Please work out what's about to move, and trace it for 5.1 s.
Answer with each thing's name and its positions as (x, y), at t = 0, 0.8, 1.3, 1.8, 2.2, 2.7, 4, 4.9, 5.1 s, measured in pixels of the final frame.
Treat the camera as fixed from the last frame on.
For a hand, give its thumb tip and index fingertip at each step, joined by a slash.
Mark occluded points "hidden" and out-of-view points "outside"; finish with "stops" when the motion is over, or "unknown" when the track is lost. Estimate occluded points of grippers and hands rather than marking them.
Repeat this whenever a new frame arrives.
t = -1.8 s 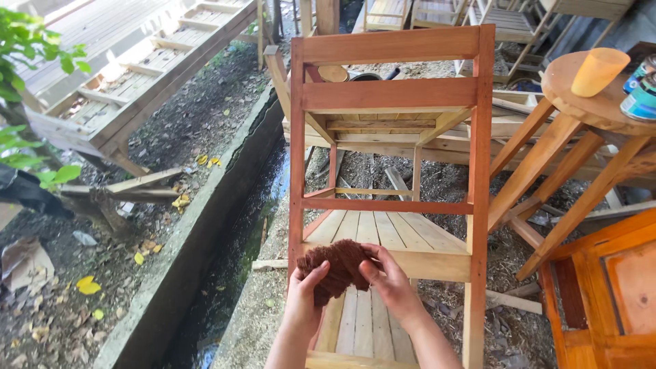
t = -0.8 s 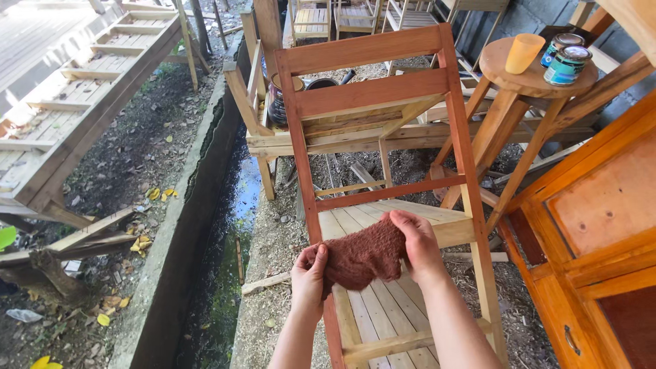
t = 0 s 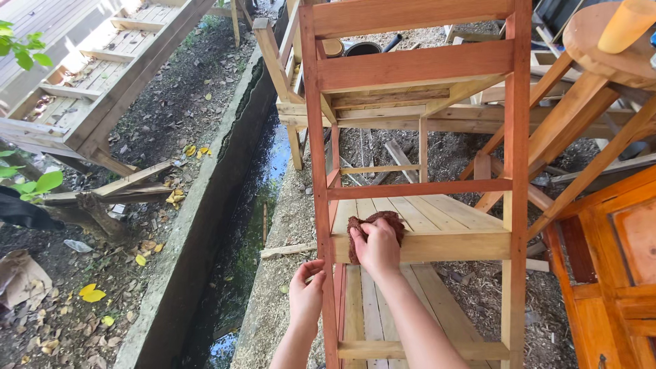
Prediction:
reddish-brown staining rag: (376, 229) (359, 225) (358, 223) (345, 223) (342, 217) (348, 219) (360, 218) (359, 227) (353, 226)
left hand: (324, 274)/(324, 263) (314, 283)/(316, 274) (317, 283)/(318, 273) (311, 238)/(302, 216) (309, 247)/(304, 231) (316, 248)/(308, 223) (303, 254)/(298, 230) (312, 249)/(307, 226) (310, 248)/(306, 224)
right hand: (350, 226)/(358, 225) (323, 221)/(321, 201) (326, 226)/(324, 212) (335, 250)/(336, 240) (325, 218)/(323, 209) (324, 219)/(325, 206) (358, 224)/(363, 216) (328, 260)/(334, 243) (341, 259)/(331, 253)

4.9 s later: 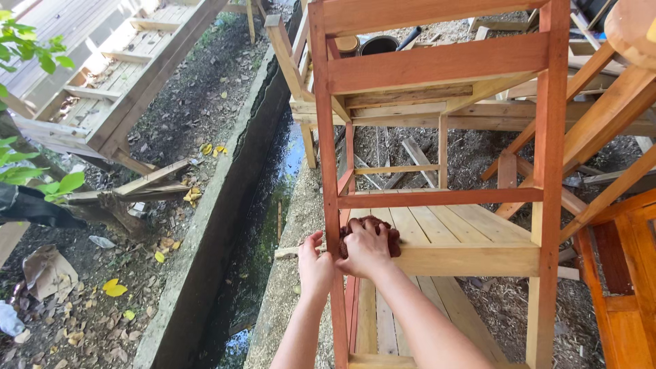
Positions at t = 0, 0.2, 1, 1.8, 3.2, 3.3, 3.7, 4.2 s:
reddish-brown staining rag: (373, 232) (367, 231) (363, 227) (371, 236) (502, 224) (509, 224) (417, 232) (378, 218)
left hand: (324, 254)/(320, 229) (322, 253)/(319, 227) (320, 257)/(319, 227) (321, 253)/(319, 226) (362, 266)/(367, 238) (377, 264)/(382, 236) (377, 259)/(381, 229) (394, 229)/(372, 215)
right hand: (341, 265)/(347, 248) (354, 265)/(344, 259) (334, 228)/(333, 215) (387, 262)/(382, 248) (514, 248)/(505, 238) (531, 255)/(528, 246) (415, 252)/(412, 245) (401, 207)/(382, 210)

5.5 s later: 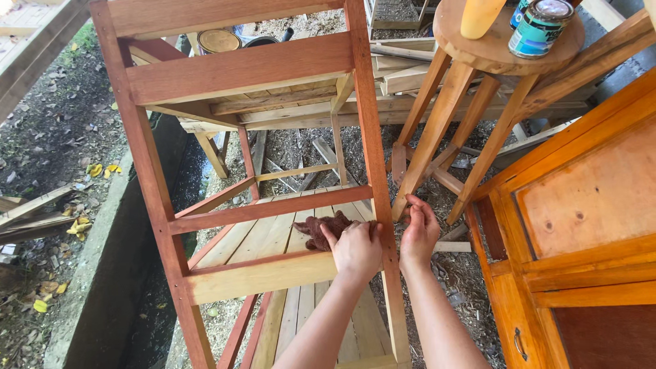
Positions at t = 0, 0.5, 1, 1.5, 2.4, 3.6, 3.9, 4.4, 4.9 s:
reddish-brown staining rag: (326, 230) (334, 233) (333, 228) (348, 224) (343, 225) (345, 224) (351, 225) stops
left hand: (374, 227)/(369, 231) (378, 251)/(372, 249) (351, 216)/(359, 212) (382, 220)/(370, 214) (373, 208)/(371, 217) (379, 230)/(378, 216) (384, 257)/(380, 249) (377, 243)/(383, 239) (382, 247)/(387, 224)
right hand: (416, 206)/(408, 196) (413, 197)/(399, 190) (408, 201)/(395, 197) (406, 204)/(394, 200) (403, 204)/(394, 200) (406, 208)/(402, 199) (411, 208)/(410, 197) (412, 205)/(410, 197) (411, 212)/(409, 198)

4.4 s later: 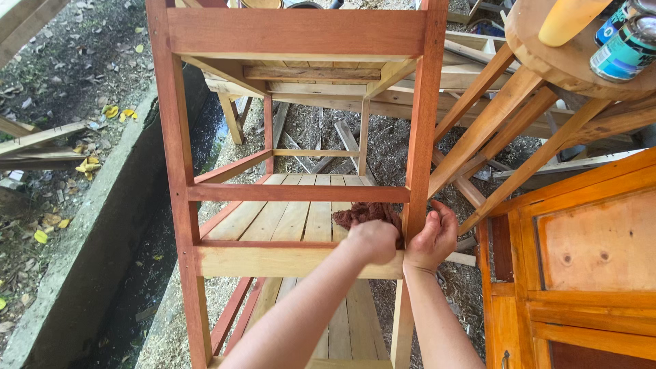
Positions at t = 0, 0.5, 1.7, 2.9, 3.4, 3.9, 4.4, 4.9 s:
left hand: (390, 246)/(395, 242) (395, 252)/(404, 229) (410, 232)/(399, 207) (396, 264)/(395, 235) (399, 248)/(403, 234) (380, 258)/(382, 257) (370, 265)/(376, 264) (374, 264)/(382, 254)

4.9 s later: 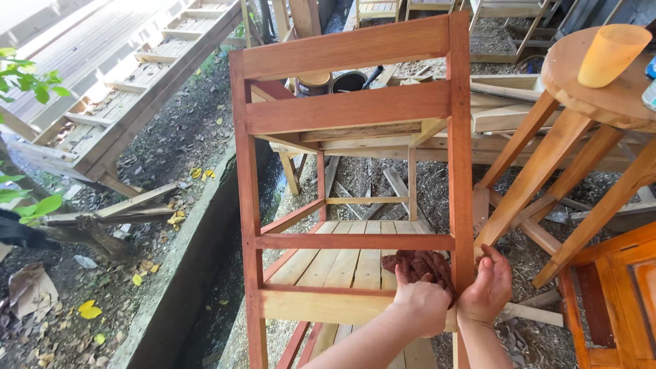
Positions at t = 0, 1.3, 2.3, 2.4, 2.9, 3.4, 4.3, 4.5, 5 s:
reddish-brown staining rag: (419, 266) (411, 264) (418, 267) (417, 267) (354, 267) (400, 266) stops
left hand: (431, 314)/(439, 304) (424, 302)/(428, 298) (438, 313)/(441, 295) (428, 310)/(435, 291) (327, 310)/(347, 283) (457, 312)/(453, 301) (450, 320)/(445, 304) (450, 318)/(449, 312) (452, 312)/(448, 313)
right hand: (486, 257)/(484, 247) (472, 260)/(473, 249) (491, 259)/(486, 248) (492, 258)/(487, 248) (498, 256)/(491, 245) (498, 256)/(489, 245) (486, 263)/(485, 250) (483, 265)/(483, 251) (481, 270)/(479, 252)

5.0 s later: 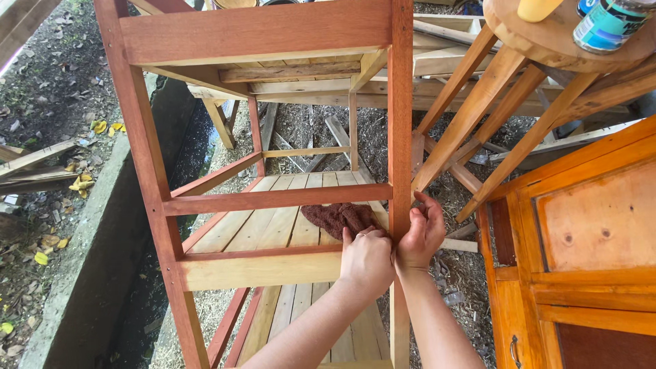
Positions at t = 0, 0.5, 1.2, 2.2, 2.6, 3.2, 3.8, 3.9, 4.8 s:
reddish-brown staining rag: (340, 218) (351, 210) (383, 243) (291, 271) (250, 251) (208, 183) (307, 181) (340, 181) (346, 218)
left hand: (390, 254)/(387, 255) (352, 206)/(361, 210) (357, 216)/(377, 211) (268, 250)/(281, 247) (221, 246)/(215, 247) (214, 235)/(200, 209) (259, 223)/(244, 180) (277, 222)/(265, 180) (333, 222)/(328, 193)
right hand: (416, 213)/(415, 197) (422, 209)/(419, 194) (429, 235)/(390, 210) (300, 257)/(294, 243) (251, 243)/(253, 216) (218, 204)/(204, 193) (319, 199)/(305, 186) (350, 200)/(337, 184) (337, 219)/(351, 188)

